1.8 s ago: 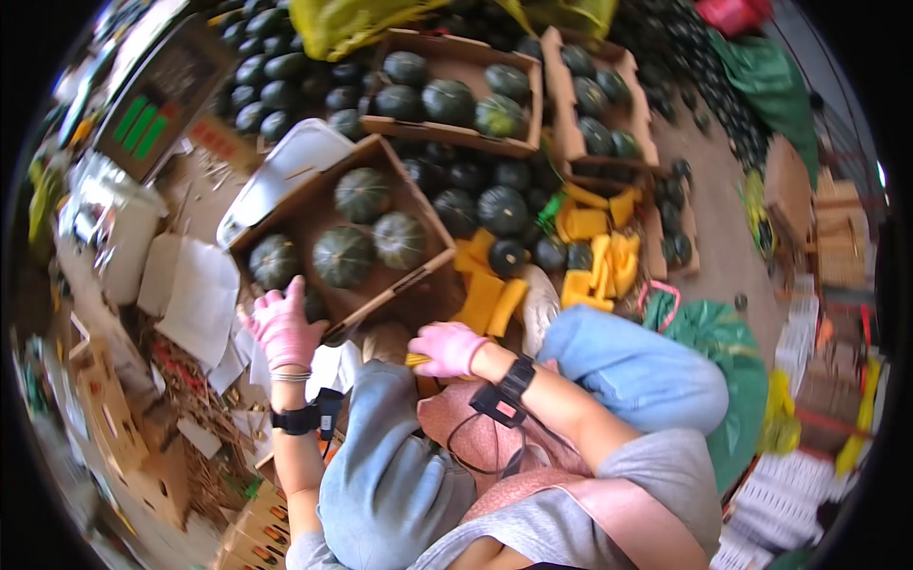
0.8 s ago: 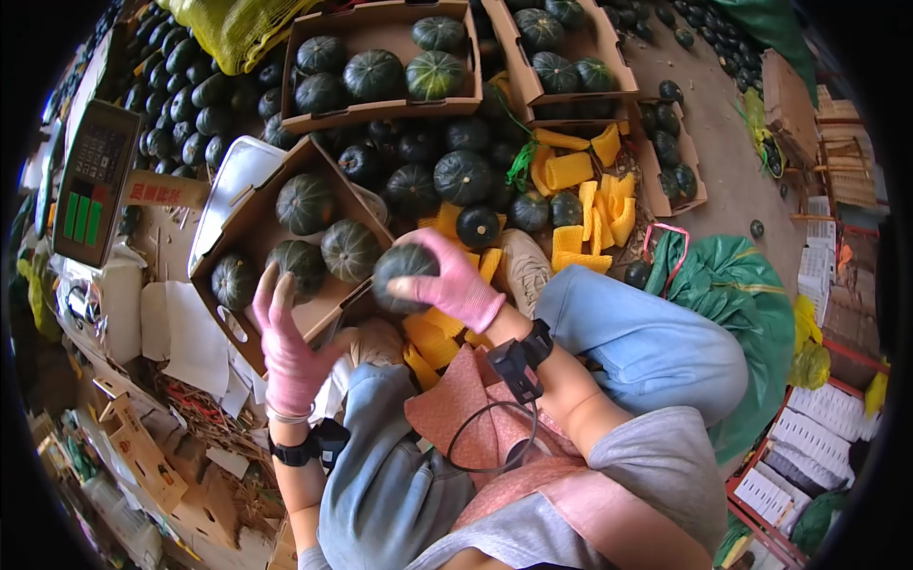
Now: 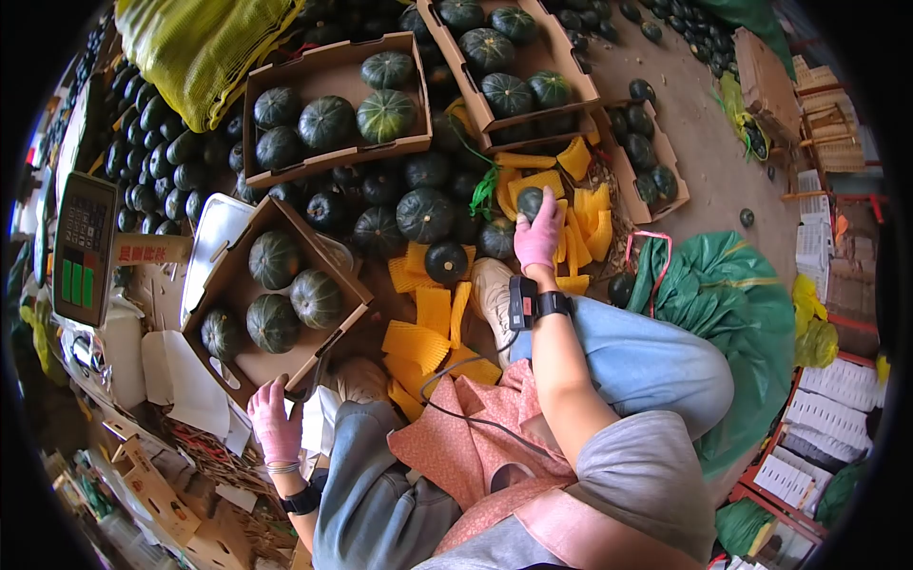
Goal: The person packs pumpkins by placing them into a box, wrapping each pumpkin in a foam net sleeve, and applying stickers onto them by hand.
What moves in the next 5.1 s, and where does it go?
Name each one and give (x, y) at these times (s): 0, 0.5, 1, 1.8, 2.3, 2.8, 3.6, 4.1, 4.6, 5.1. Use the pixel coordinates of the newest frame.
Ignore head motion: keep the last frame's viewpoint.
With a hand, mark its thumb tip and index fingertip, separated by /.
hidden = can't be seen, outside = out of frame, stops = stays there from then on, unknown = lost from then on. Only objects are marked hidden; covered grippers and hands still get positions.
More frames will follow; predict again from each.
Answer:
dark green pumpkin with yellow spot: hidden hidden hidden (475, 163) (372, 262) (303, 322) (358, 286) (335, 226) (394, 225) (445, 226)
left hand: (295, 404)/(282, 376) (297, 403)/(284, 373) (301, 403)/(285, 375) (303, 393)/(278, 368) (306, 400)/(277, 375) (292, 396)/(227, 390) (369, 323)/(369, 289) (313, 274)/(282, 214) (253, 325)/(235, 285) (241, 349)/(220, 315)
right hand: (520, 215)/(547, 185) (466, 180)/(461, 172) (459, 173)/(470, 150) (459, 175)/(472, 144) (363, 287)/(366, 239) (327, 341)/(297, 254) (188, 85)/outside (305, 250)/(281, 217) (431, 220)/(403, 227) (442, 213)/(439, 219)

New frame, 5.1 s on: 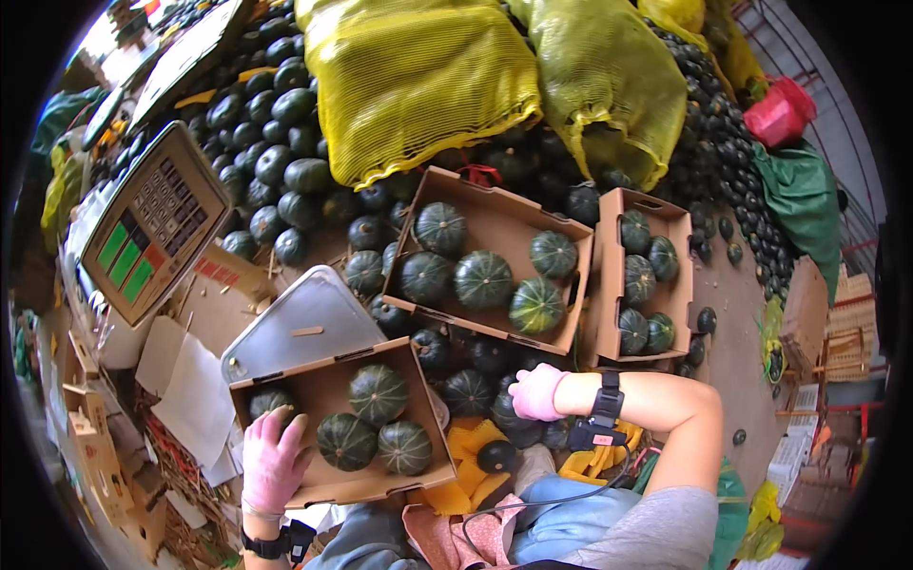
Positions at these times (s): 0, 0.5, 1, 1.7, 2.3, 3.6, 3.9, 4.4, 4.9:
dark green pumpkin with yellow spot: (537, 423) (559, 426) stops
green pumpkin with orange patch: (307, 175) (307, 175) (307, 175) (273, 165) (268, 173) (363, 530) (294, 515) (266, 520) (254, 545)
right hand: (540, 415)/(532, 415) (432, 345)/(418, 332) (341, 222)/(331, 205) (280, 188)/(267, 155) (270, 180)/(266, 157) (488, 502)/(487, 506) (674, 420)/(667, 428) (632, 460)/(630, 465) (647, 442)/(645, 447)

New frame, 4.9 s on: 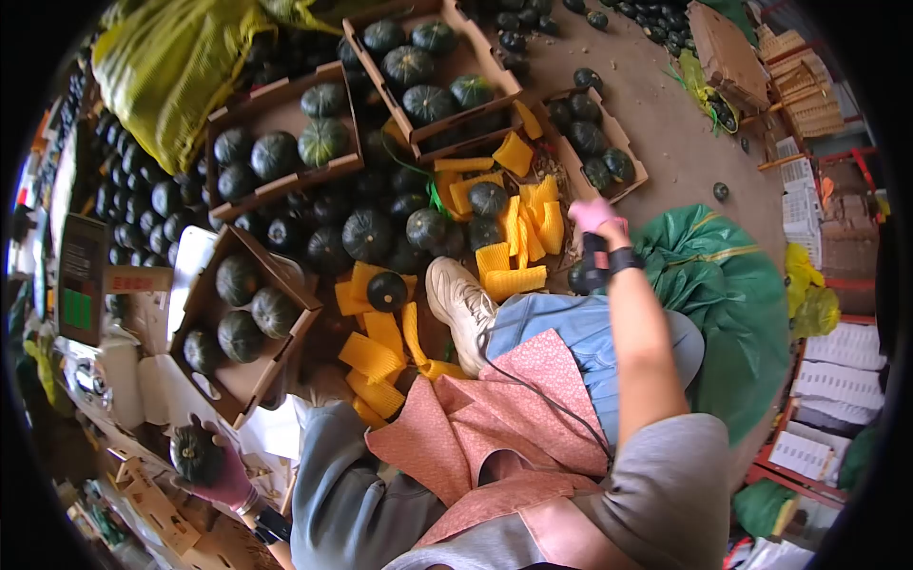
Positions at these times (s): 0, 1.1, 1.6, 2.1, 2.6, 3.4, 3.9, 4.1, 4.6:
green pumpkin with orange patch: (195, 453) outside outside (510, 445) (571, 480) (567, 462) (362, 510) (390, 507) (217, 388)
metal stem clippers: hidden (537, 316) (571, 334) (634, 368) (599, 368) (641, 310) (508, 335) (507, 278) hidden
left hand: (177, 480)/(177, 427) outside outside (370, 398)/(555, 335) (485, 511)/(590, 348) (643, 468)/(581, 308) (243, 503)/(361, 382) (357, 516)/(388, 391) (243, 405)/(204, 372)
right hand: (569, 210)/(574, 218) (542, 330)/(557, 303) (540, 329)/(555, 297) (621, 418)/(649, 352) (595, 416)/(641, 350) (634, 339)/(649, 323) (489, 380)/(510, 323) (497, 331)/(529, 275) (541, 309)/(537, 287)

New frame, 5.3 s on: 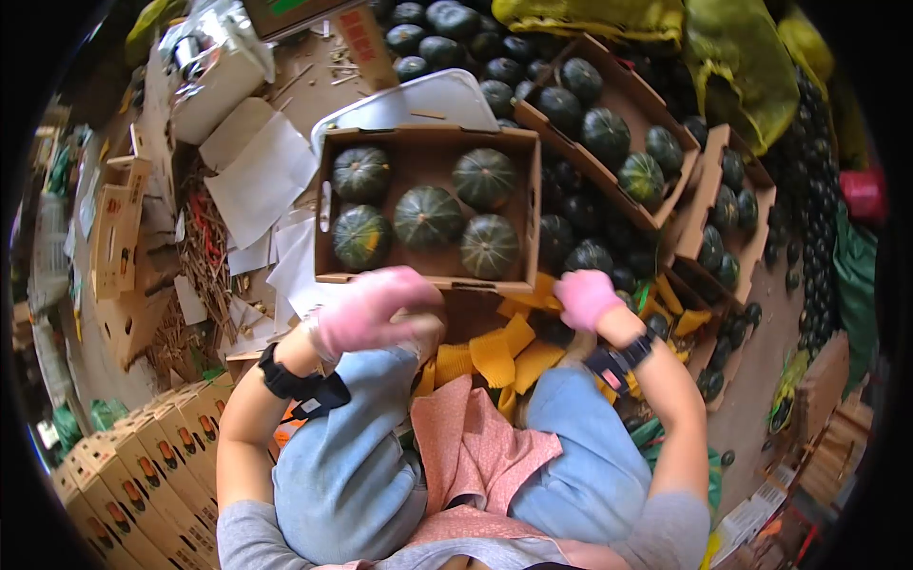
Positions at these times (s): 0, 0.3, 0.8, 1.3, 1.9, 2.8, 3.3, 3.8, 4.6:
large striped green pumpkin: (428, 219) (428, 219) (428, 219) (428, 219) (428, 219) (414, 233) (494, 242) (496, 248) (427, 227)
yellow foam net sleeve: (536, 295) (538, 278) (507, 289) (491, 278) (495, 305) (414, 229) (495, 236) (498, 246) (433, 226)
left hand: (433, 329)/(434, 306) (553, 369)/(526, 313) (505, 316)/(497, 314) (441, 255)/(470, 250) (474, 312)/(476, 293) (427, 183)/(429, 184) (472, 201)/(475, 198) (460, 198)/(467, 207) (455, 192)/(442, 163)
right hand: (567, 307)/(569, 301) (552, 340)/(533, 292) (486, 339)/(513, 252) (545, 268)/(527, 251) (493, 281)/(489, 272) (428, 206)/(426, 202) (528, 216)/(530, 206) (536, 199)/(538, 203) (484, 354)/(459, 335)

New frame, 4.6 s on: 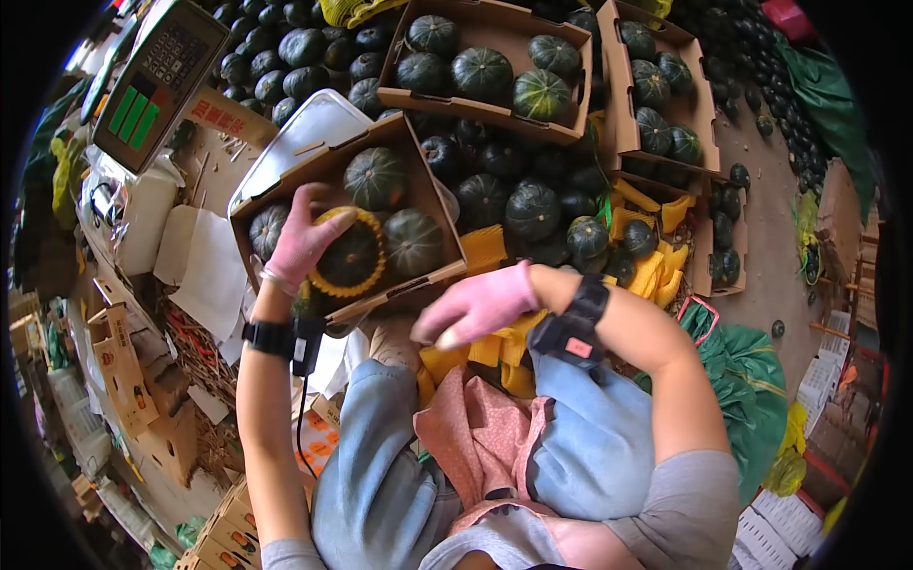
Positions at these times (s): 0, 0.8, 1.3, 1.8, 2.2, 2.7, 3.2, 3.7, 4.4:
large striped green pumpkin: (347, 254) (330, 263) stops
striped green pumpkin: (375, 180) (375, 180) (375, 180) (375, 180) (375, 180) (375, 180) (372, 188) (341, 249) (335, 245)
yellow foam net sleeve: (347, 252) (329, 265) stops
yellow foam net sleeve: hidden (463, 257) (343, 272) (375, 304) (365, 305) (335, 318) (344, 202) (308, 253) (311, 260)
left hand: (349, 212)/(332, 189) (485, 346)/(459, 304) (436, 279)/(419, 262) (395, 271)/(420, 257) (420, 280)/(406, 262) (343, 252)/(361, 253) (349, 155)/(350, 157) (297, 222)/(302, 224) (325, 247)/(311, 215)
right hand: (443, 351)/(419, 340) (491, 253)/(513, 251) (449, 263)/(471, 211) (479, 252)/(451, 224) (423, 247)/(412, 231) (427, 235)/(402, 244) (372, 170)/(372, 170) (348, 190)/(351, 189) (368, 212)/(356, 197)

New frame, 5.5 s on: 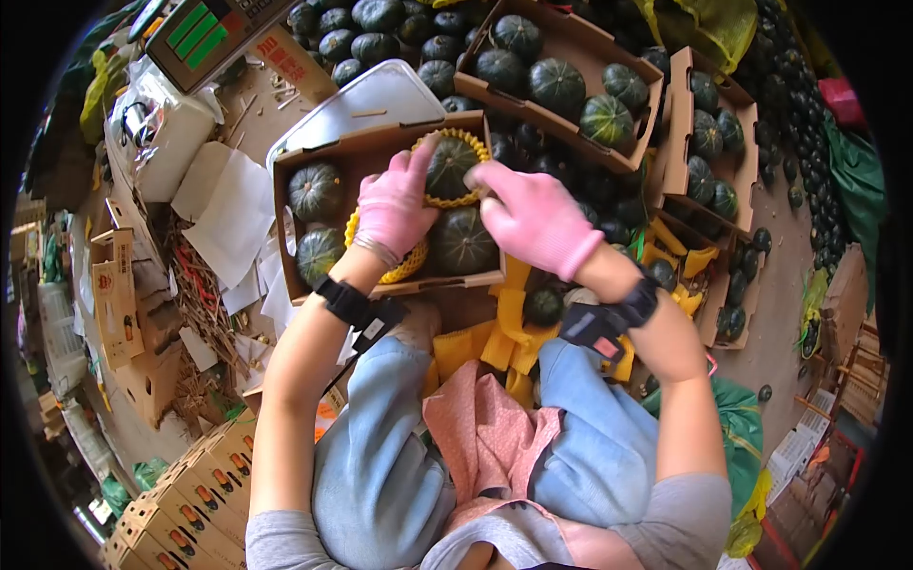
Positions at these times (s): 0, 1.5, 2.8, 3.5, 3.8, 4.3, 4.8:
striped grey-green pumpkin: (464, 241) (464, 241) (464, 241) (456, 152) (446, 159) (457, 162) (458, 159)
yellow foam net sleeve: hidden (556, 240) (504, 300) (454, 143) (444, 147) (453, 157) (452, 159)
left hand: (429, 209)/(426, 134) (564, 269)/(562, 250) (454, 274)/(476, 263) (424, 133)/(419, 131) (394, 128)/(405, 130) (430, 148)/(430, 127) (444, 157)/(435, 131)
right hand: (495, 202)/(481, 175) (573, 261)/(580, 250) (553, 283)/(519, 267) (473, 104)/(472, 101) (461, 97)/(466, 99) (484, 141)/(477, 126) (484, 127)/(473, 119)

